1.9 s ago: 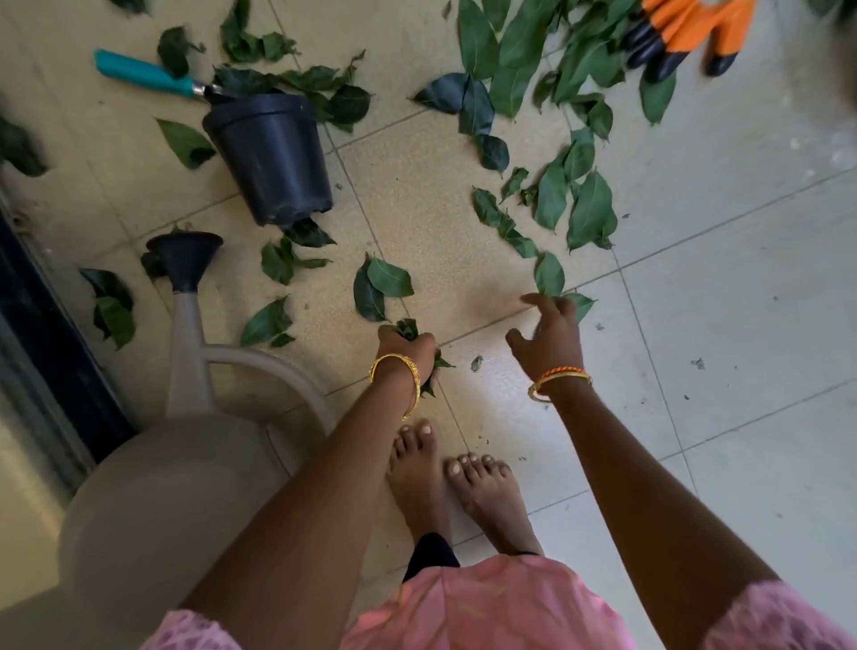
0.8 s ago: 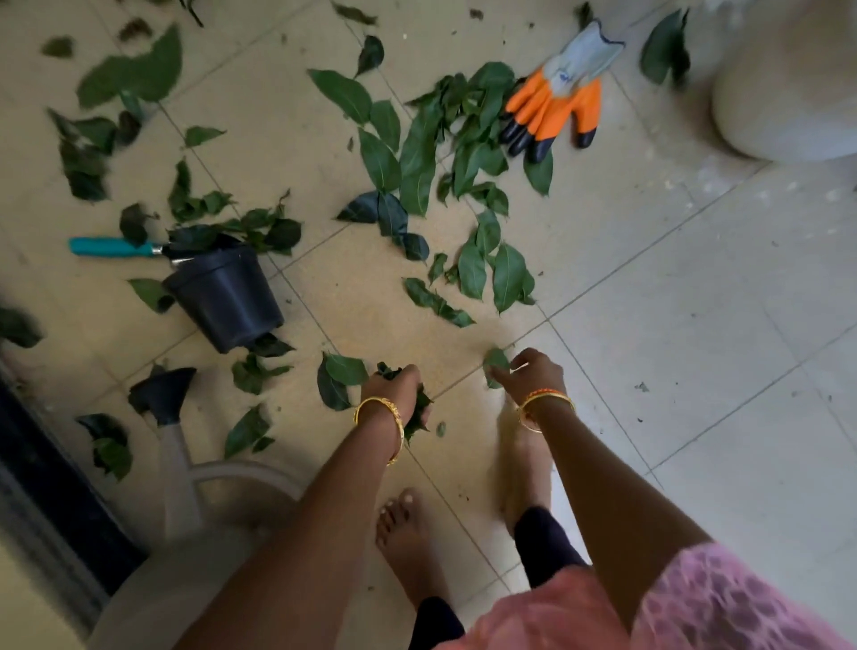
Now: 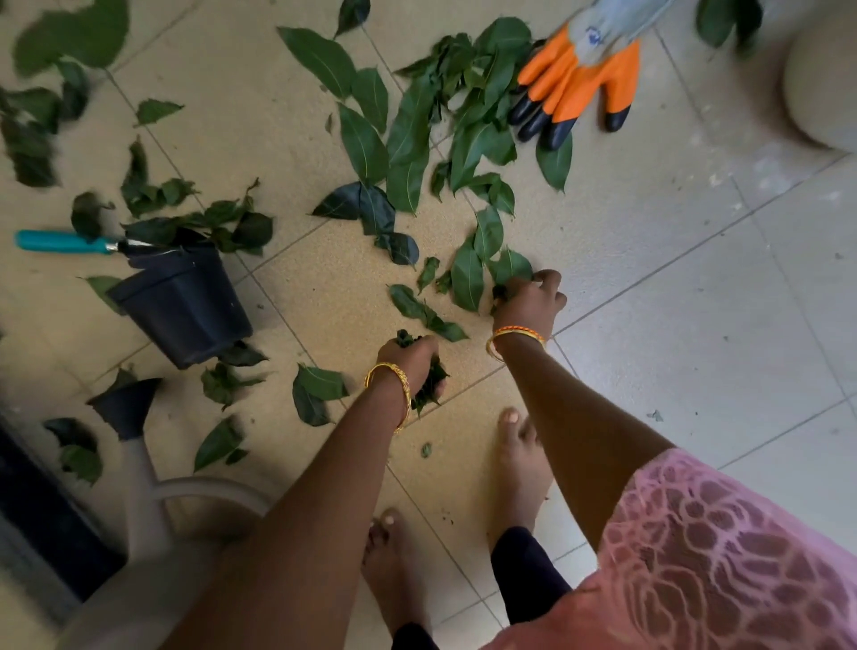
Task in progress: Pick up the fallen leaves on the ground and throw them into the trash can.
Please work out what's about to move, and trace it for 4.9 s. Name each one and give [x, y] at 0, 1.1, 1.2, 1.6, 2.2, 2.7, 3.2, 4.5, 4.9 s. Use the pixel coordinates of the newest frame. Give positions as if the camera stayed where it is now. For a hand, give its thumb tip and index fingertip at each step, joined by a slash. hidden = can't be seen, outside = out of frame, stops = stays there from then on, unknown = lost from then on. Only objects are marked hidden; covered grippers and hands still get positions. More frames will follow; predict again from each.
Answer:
bunch of green leaves: [423, 370] [437, 380] [420, 371] [372, 346] [376, 347] [383, 349] [387, 317] [419, 295] [361, 298]
left hand: [435, 349]/[432, 356] [441, 345]/[440, 361] [421, 337]/[413, 353] [375, 320]/[375, 334] [381, 302]/[382, 332] [394, 316]/[393, 339] [408, 278]/[392, 310] [418, 251]/[411, 281] [348, 256]/[342, 290]
right hand: [511, 295]/[506, 293] [466, 351]/[453, 350] [469, 328]/[461, 318] [444, 332]/[395, 296] [426, 282]/[412, 275] [412, 321]/[403, 304] [450, 293]/[455, 287] [439, 288]/[427, 283] [408, 257]/[348, 218]

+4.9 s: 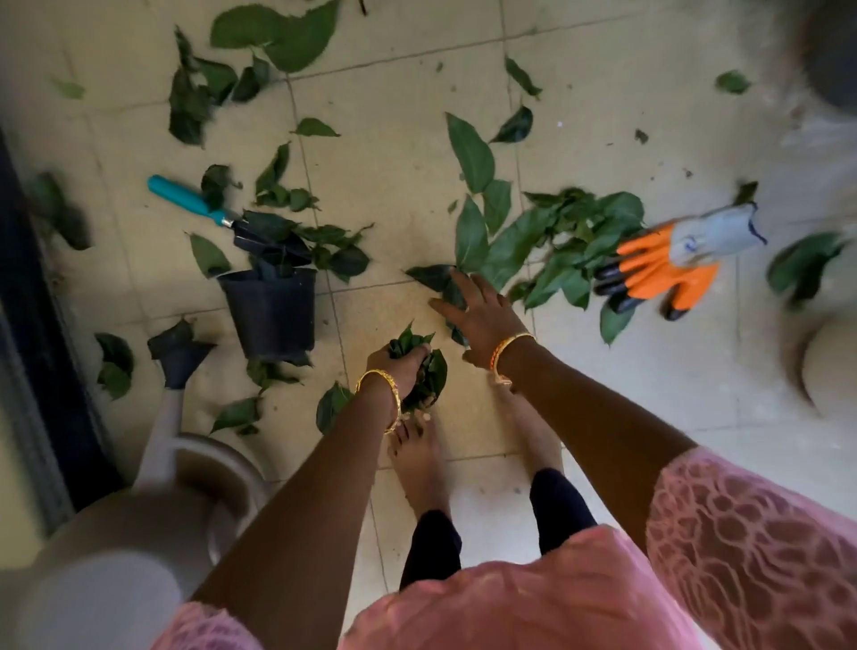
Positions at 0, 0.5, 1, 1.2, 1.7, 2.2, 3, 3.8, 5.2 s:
bunch of green leaves: [420, 371] [411, 361] [423, 363] [416, 383] [419, 400] [406, 389] [376, 435] [400, 397] [427, 340]
left hand: [428, 339]/[405, 351] [411, 333]/[395, 347] [435, 335]/[425, 350] [419, 375]/[408, 381] [417, 387]/[438, 394] [390, 374]/[408, 385] [368, 408]/[365, 422] [407, 379]/[402, 377] [429, 302]/[406, 333]
right hand: [467, 345]/[434, 293] [449, 313]/[441, 304] [439, 354]/[425, 343] [443, 374]/[436, 337] [437, 375]/[422, 366] [454, 347]/[466, 316] [437, 398]/[434, 394] [430, 387]/[423, 354] [474, 297]/[482, 298]

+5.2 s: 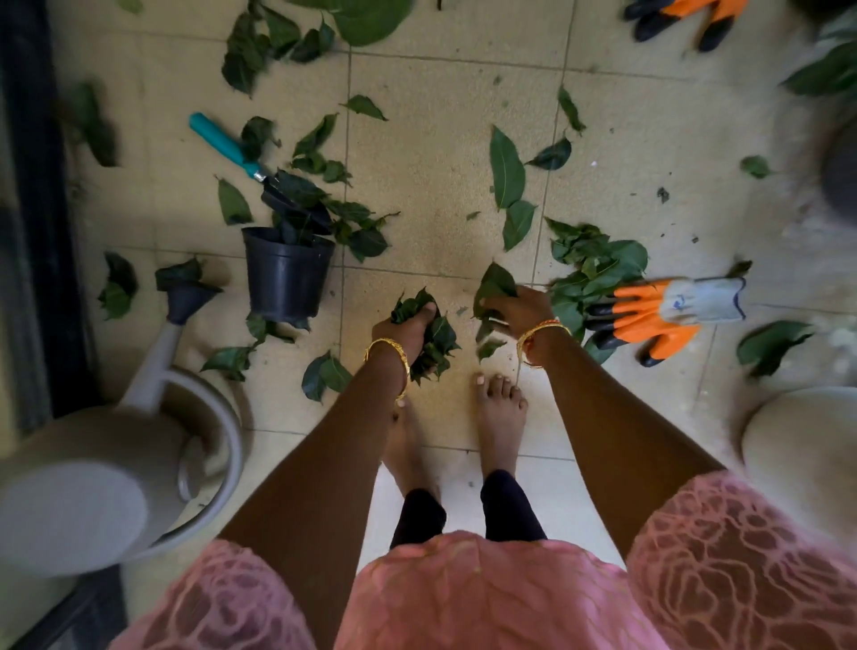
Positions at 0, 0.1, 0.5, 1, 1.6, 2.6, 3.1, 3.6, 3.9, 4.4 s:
bunch of green leaves: [427, 335] [434, 344] [418, 398] hidden hidden hidden outside outside outside outside
left hand: [438, 302]/[409, 324] [438, 305]/[405, 330] [391, 416]/[386, 409] unknown
right hand: [478, 305]/[485, 308] [470, 322]/[468, 326] [444, 348]/[437, 358] unknown

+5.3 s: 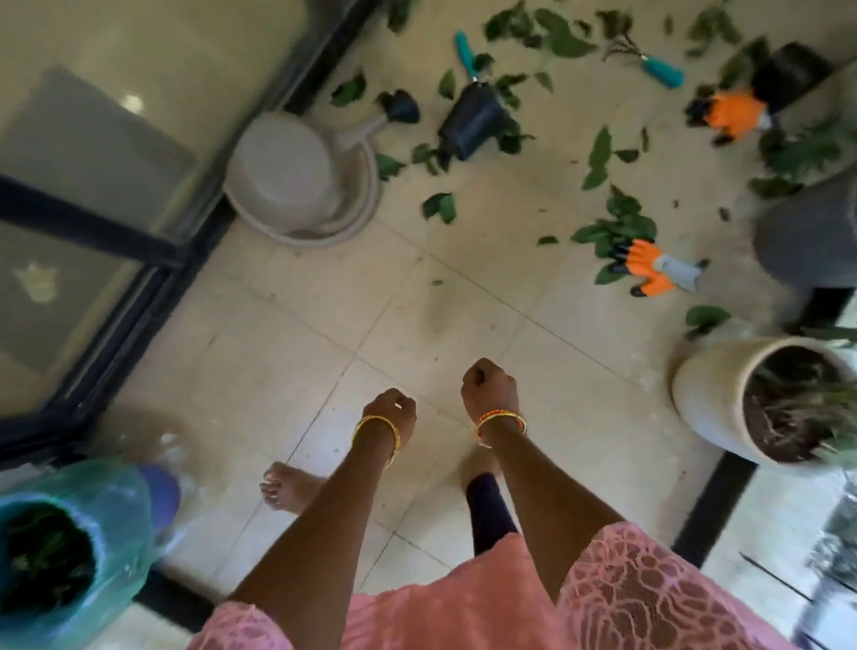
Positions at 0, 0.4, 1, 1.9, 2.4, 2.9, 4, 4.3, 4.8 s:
orange and grey gardening glove: [656, 268] [656, 268] [656, 268] [655, 270] [677, 281] [658, 306] stops
bunch of green leaves: [706, 319] [706, 319] [706, 319] [710, 306] [710, 293] [647, 263] [596, 261] [598, 259] [603, 255]
left hand: [407, 400]/[412, 409] [584, 362]/[589, 372] [663, 282]/[662, 291] [629, 264]/[628, 247] [672, 276]/[666, 278] [641, 260]/[641, 266] [591, 251]/[585, 262] [562, 247]/[551, 262] [604, 237]/[592, 260]
right hand: [481, 377]/[471, 385] [662, 360]/[645, 365] [702, 312]/[690, 311] [693, 314]/[698, 314] [691, 302]/[696, 298] [642, 272]/[647, 264] [602, 258]/[599, 252] [604, 275]/[620, 268] [597, 259]/[597, 247]

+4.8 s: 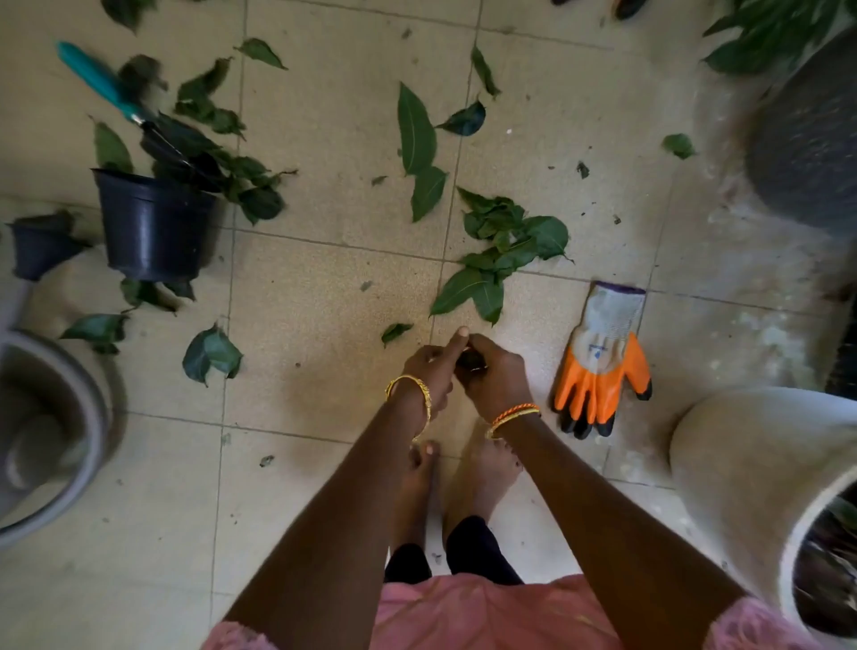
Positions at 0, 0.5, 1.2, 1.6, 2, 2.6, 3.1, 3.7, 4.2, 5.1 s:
bunch of green leaves: [467, 360] [390, 347] [408, 285] [370, 280] [384, 292] [431, 276] [436, 290] [441, 277] [388, 289] [355, 342]
left hand: [458, 328]/[458, 363] [385, 328]/[383, 345] [395, 248]/[406, 287] [392, 261]/[391, 287] [409, 275]/[404, 308] [427, 263]/[436, 286] [430, 289]/[439, 299] [452, 268]/[453, 287] [409, 287]/[408, 297] [386, 317]/[384, 335]
right hand: [463, 365]/[457, 340] [464, 289]/[512, 293] [413, 292]/[404, 285] [472, 266]/[481, 237] [472, 276]/[466, 269] [508, 251]/[510, 241] [543, 255]/[542, 249] [465, 292]/[461, 281] [483, 233]/[476, 202] [390, 342]/[387, 327]

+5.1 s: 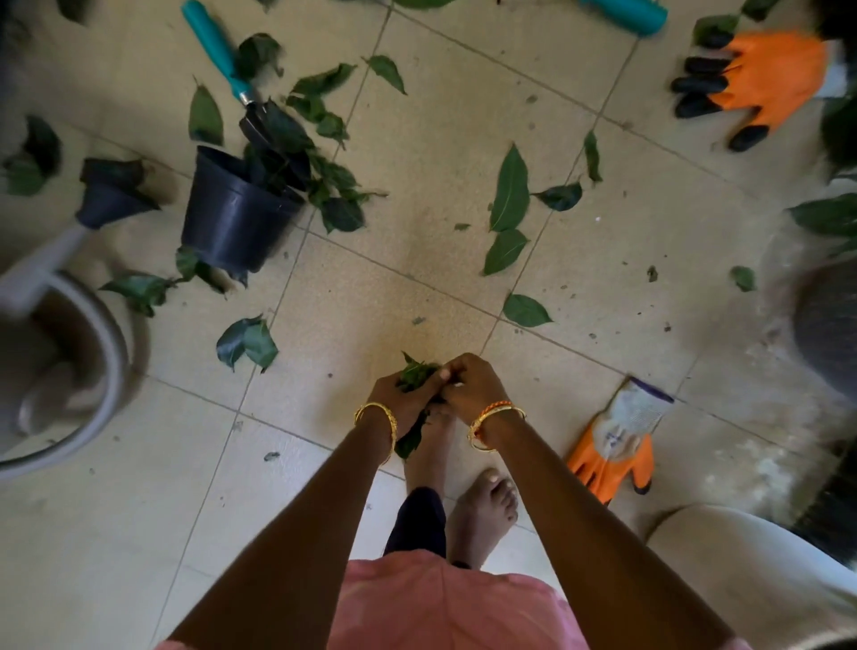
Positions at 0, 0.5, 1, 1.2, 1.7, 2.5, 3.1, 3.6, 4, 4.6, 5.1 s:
bunch of green leaves: [416, 395] [361, 427] [407, 377] [426, 349] [469, 323] [440, 290] [445, 257] [450, 268] [462, 274] [491, 249] [550, 217]
left hand: [443, 370]/[434, 383] [374, 397]/[370, 414] [414, 363]/[422, 367] [435, 342]/[439, 342] [496, 277]/[483, 307] [452, 257]/[456, 274] [463, 207]/[459, 236] [469, 221]/[464, 249] [482, 227]/[476, 256] [513, 204]/[505, 231] [586, 181]/[570, 196]
right hand: [435, 389]/[438, 377] [442, 382]/[439, 359] [509, 324]/[503, 319] [522, 321]/[515, 311] [481, 319]/[487, 308] [517, 256]/[522, 251] [498, 214]/[496, 208] [531, 221]/[527, 207] [560, 213]/[553, 201] [582, 175]/[584, 154] [571, 214]/[581, 176]

